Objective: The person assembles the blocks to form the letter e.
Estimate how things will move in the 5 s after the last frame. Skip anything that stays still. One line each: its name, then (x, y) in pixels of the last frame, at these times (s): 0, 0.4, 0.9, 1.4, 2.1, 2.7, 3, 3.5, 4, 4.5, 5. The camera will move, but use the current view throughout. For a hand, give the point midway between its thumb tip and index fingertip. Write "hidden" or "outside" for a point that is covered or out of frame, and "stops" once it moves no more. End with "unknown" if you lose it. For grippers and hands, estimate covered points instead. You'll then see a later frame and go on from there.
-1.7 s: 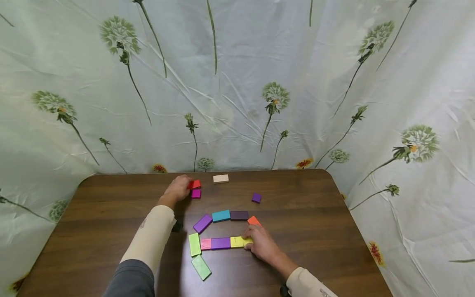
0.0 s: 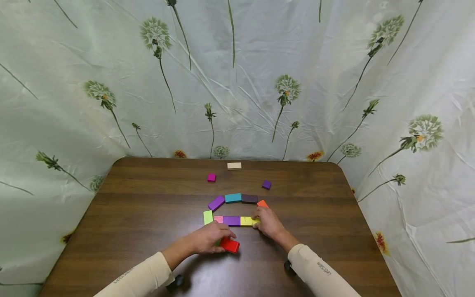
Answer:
red rectangular block: (230, 245) (230, 254) stops
left hand: (227, 247) (226, 256) (224, 258) (225, 259) (225, 258) (225, 258) (223, 248) (201, 205) (206, 182) (228, 167) (230, 167)

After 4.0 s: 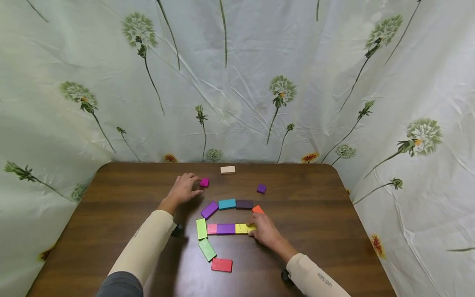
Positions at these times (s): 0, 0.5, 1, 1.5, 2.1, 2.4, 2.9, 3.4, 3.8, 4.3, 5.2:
cream rectangular block: (228, 169) (228, 169) (230, 170) (228, 176) (230, 221) (234, 242) (241, 259) (244, 264) stops
left hand: (198, 187) (222, 170) (223, 171) (222, 179) (224, 224) (229, 245) (237, 262) (239, 268) (238, 269) stops

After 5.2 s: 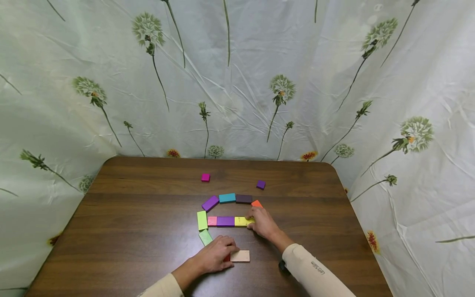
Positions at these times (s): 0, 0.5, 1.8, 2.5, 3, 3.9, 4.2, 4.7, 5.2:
small magenta square block: (206, 177) (206, 177) (206, 177) (206, 177) (206, 177) (206, 177) (203, 179) (208, 181) (238, 202)
left hand: (234, 261) (234, 260) (220, 258) stops
right hand: (244, 225) (244, 225) (244, 225) (245, 224) (243, 224) (202, 181) (198, 182) (203, 183) (232, 205)

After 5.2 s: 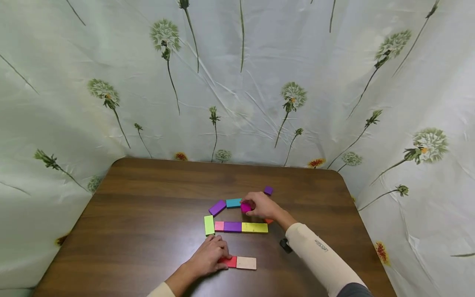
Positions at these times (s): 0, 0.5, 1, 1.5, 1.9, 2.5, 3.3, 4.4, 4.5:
small magenta square block: (246, 207) (263, 239) (266, 252) (266, 257) (265, 256) (263, 262) stops
right hand: (241, 210) (260, 241) (263, 255) (262, 261) (260, 260) (259, 265) (257, 268) (269, 198) (267, 195)

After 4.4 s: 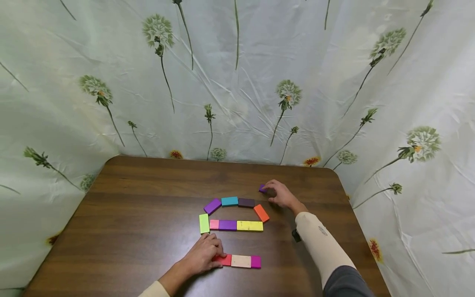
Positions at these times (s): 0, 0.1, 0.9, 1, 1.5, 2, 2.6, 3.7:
small purple square block: (263, 188) (264, 189) (266, 194) (268, 196) (272, 227) (268, 257) (266, 261) (266, 262)
right hand: (264, 196) (263, 193) (264, 196) (265, 199) (269, 231) (265, 262) stops

